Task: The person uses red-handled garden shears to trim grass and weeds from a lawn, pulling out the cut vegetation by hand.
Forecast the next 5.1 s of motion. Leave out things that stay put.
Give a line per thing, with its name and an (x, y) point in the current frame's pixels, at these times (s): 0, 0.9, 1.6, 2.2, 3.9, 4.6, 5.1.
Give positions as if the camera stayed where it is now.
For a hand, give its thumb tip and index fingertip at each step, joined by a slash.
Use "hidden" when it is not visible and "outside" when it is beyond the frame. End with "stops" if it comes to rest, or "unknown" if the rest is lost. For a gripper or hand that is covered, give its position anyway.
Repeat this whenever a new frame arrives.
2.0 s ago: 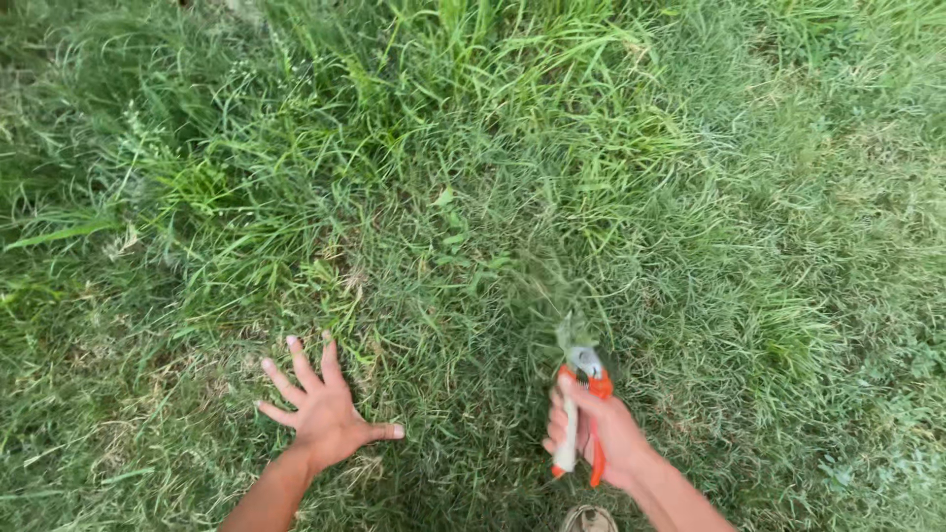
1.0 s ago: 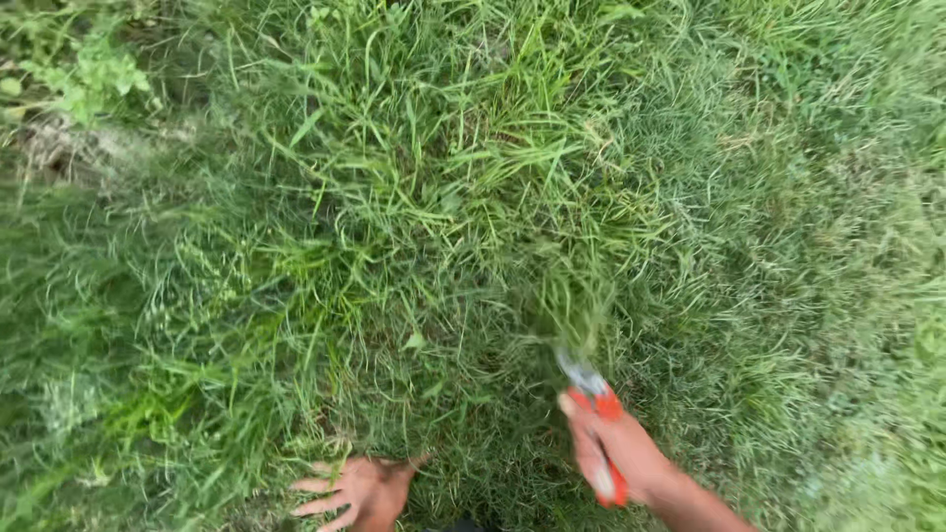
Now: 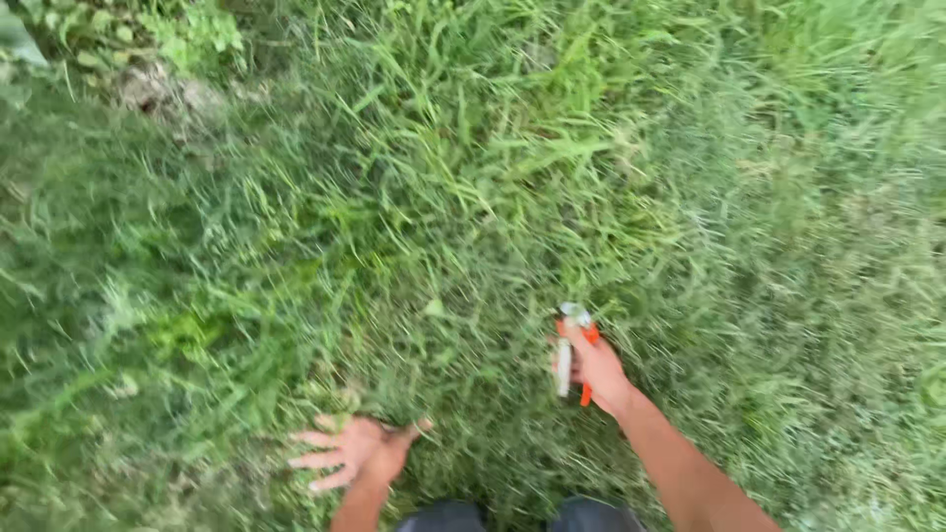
red-handled garden shears: (575, 343) (585, 394) (605, 433) (611, 391) (661, 448) (731, 459) (681, 447)
left hand: (431, 421)/(337, 414) (553, 345)/(526, 286) (527, 362)/(499, 297) (530, 364)/(502, 296) outside (396, 408)/(440, 389) unknown
right hand: (568, 326)/(550, 337) (606, 359)/(560, 377) (621, 391)/(584, 424) (595, 347)/(593, 382) (656, 435)/(625, 453) (732, 438)/(689, 450) (680, 427)/(642, 440)

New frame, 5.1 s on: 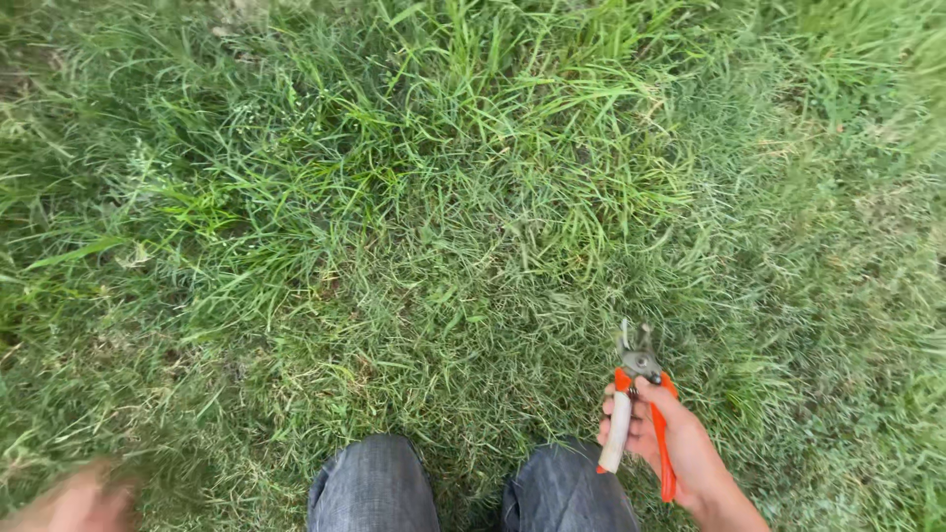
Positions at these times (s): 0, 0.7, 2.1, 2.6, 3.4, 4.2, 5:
red-handled garden shears: (640, 399) (637, 402) (513, 350) (535, 417) (498, 449) (460, 392) (524, 382)
right hand: (642, 379)/(604, 391) (635, 383)/(601, 396) (509, 327)/(486, 342) (520, 387)/(512, 412) (494, 429)/(470, 430) (458, 376)/(434, 377) (542, 359)/(491, 366)

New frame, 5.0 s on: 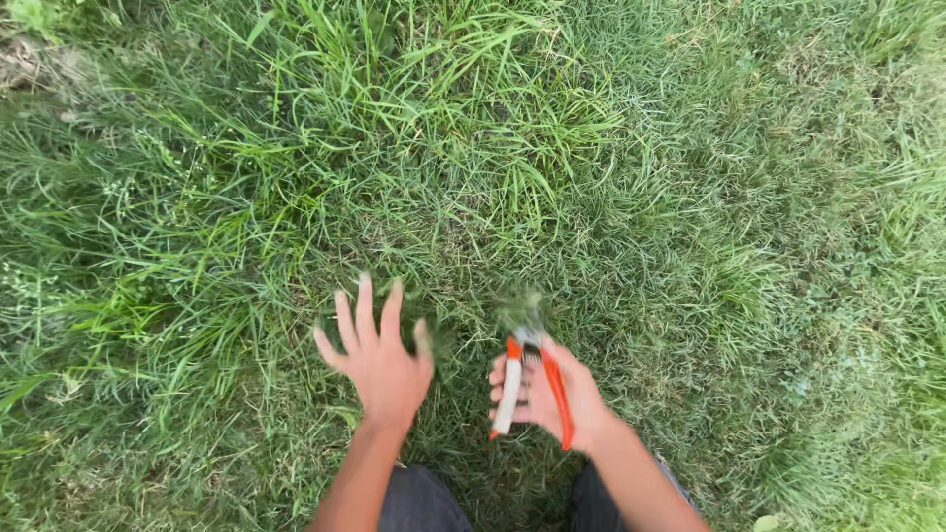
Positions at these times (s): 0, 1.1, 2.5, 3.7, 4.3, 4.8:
red-handled garden shears: (529, 366) (557, 333) (553, 232) (497, 295) (526, 326) (563, 167)
left hand: (416, 322)/(390, 285) (450, 289)/(359, 227) (455, 286)/(365, 227) (431, 302)/(367, 234) (452, 289)/(366, 227) (457, 285)/(364, 224)
right hand: (538, 337)/(492, 363) (538, 300)/(538, 328) (540, 196)/(525, 224) (479, 256)/(462, 294) (497, 292)/(507, 325) (584, 115)/(543, 152)

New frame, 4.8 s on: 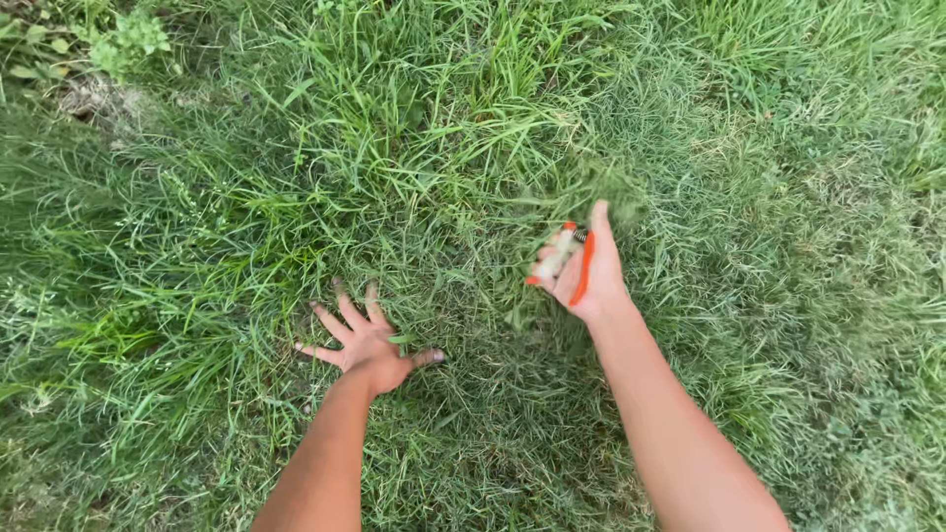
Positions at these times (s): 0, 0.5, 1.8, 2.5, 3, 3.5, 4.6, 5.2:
red-handled garden shears: (571, 251) (583, 450) outside outside hidden hidden (504, 324) (561, 310)
tuft of cut grass: (594, 192) (619, 378) (570, 435) (343, 301) hidden hidden hidden hidden
left hand: (447, 351)/(367, 275) (442, 356)/(363, 282) outside/(528, 387) (354, 334)/(344, 331) (282, 405)/(246, 383) (269, 490)/(241, 422) (386, 298)/(394, 256) (395, 284)/(391, 252)
right hand: (597, 205)/(552, 234) (597, 405)/(559, 428) outside outside unknown

